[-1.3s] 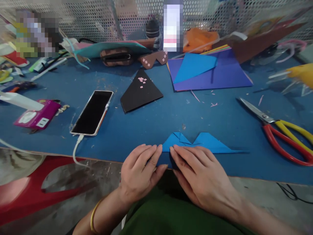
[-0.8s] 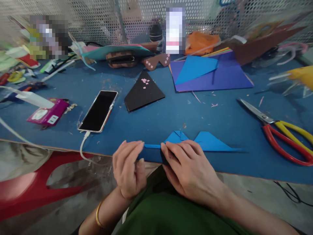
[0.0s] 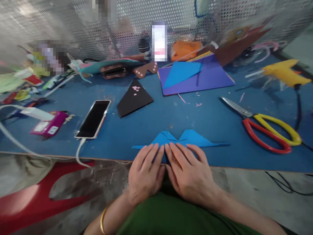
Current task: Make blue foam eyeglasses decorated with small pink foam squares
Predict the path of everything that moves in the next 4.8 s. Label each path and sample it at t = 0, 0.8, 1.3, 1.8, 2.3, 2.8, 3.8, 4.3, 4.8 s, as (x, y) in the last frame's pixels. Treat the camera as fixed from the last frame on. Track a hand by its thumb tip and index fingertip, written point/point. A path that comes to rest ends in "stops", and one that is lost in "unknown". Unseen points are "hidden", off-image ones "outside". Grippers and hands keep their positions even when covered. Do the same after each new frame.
left hand: (161, 163)/(161, 148) (169, 160)/(164, 143) (183, 166)/(181, 147) (186, 165)/(184, 146) (183, 164)/(183, 147) (182, 163)/(184, 147) (182, 161)/(184, 146) (184, 162)/(185, 145) (195, 167)/(195, 144)
right hand: (167, 165)/(164, 147) (213, 157)/(209, 142) (212, 155)/(210, 142) (208, 124)/(206, 118) (188, 123)/(184, 119) (215, 122)/(209, 120) (214, 140)/(225, 140) (215, 140)/(224, 139) (218, 138)/(213, 138)

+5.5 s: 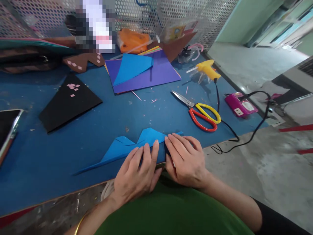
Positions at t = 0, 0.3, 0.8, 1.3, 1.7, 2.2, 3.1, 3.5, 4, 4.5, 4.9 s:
yellow hot glue gun: (207, 70) (207, 70) (207, 70) (205, 67) (231, 55) (216, 125) (209, 142) (209, 147) (203, 144) (195, 144) (191, 145)
left hand: (160, 166)/(157, 145) (161, 165)/(157, 145) (157, 152)/(155, 141) (152, 148)/(154, 144) (152, 150)/(154, 147) (153, 147)/(153, 146) (148, 149)/(153, 147) (147, 155)/(155, 148) (148, 153)/(151, 147) (147, 155)/(151, 149) (150, 154)/(150, 151)
right hand: (166, 156)/(164, 140) (167, 157)/(165, 138) (198, 105)/(192, 96) (197, 74)/(202, 66) (222, 70)/(236, 51) (205, 135)/(197, 129) (203, 149)/(193, 137) (204, 158)/(191, 135) (198, 154)/(185, 135) (188, 145)/(186, 142) (184, 142)/(190, 145)

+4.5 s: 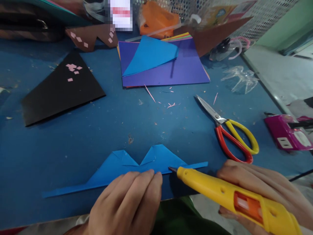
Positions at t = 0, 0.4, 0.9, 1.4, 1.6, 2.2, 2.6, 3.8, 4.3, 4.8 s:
folded blue eyeglasses piece: (139, 167) (139, 168) (140, 167) (140, 166) (140, 168) (142, 168) (142, 168) (145, 172) (144, 173) (141, 171)
yellow hot glue gun: (236, 198) (229, 200) (256, 194) outside (303, 178) (273, 180) (272, 178) (265, 176) (260, 176) (267, 185)
left hand: (153, 185)/(159, 175) (158, 185)/(159, 181) (158, 184)/(159, 180) (151, 177)/(158, 176) (153, 181)/(163, 175) (165, 181)/(169, 171) (168, 188)/(173, 173) (204, 203)/(196, 166) (187, 210)/(183, 179) (183, 211)/(180, 177)
right hand: (225, 199)/(219, 188) (221, 195)/(230, 200) (244, 194)/(239, 189) (281, 183)/(272, 183) (259, 171)/(254, 171) (240, 176)/(234, 167) (237, 174)/(232, 165) (237, 175)/(231, 165) (236, 176)/(228, 167) (235, 182)/(228, 171)

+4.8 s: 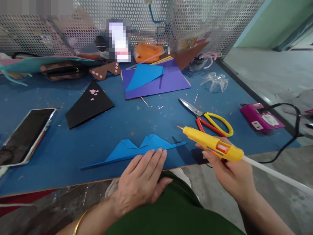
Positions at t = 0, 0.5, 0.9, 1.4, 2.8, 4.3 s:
yellow hot glue gun: (214, 144) (229, 102) (217, 76) (221, 76) stops
left hand: (170, 176)/(166, 153) (168, 174)/(166, 152) (167, 172)/(166, 152) (167, 171)/(166, 152) (160, 170)/(159, 156) (162, 169)/(159, 152)
right hand: (202, 150)/(200, 146) (219, 108)/(224, 104) (215, 77)/(221, 71) (220, 78)/(227, 69) (165, 161)/(159, 151) (168, 160)/(161, 150)

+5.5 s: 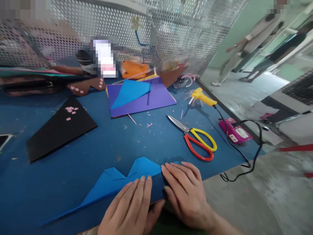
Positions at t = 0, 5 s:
folded blue eyeglasses piece: (127, 179) (114, 187)
left hand: (158, 197)/(151, 180) (69, 219)/(78, 218)

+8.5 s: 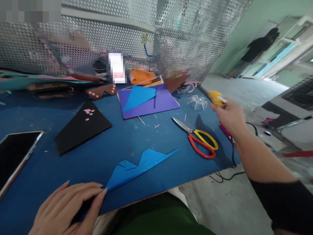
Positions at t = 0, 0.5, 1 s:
yellow hot glue gun: (217, 99) (201, 98) (190, 108)
right hand: (210, 103)/(211, 105) (201, 101)/(205, 97) (148, 189)/(137, 181)

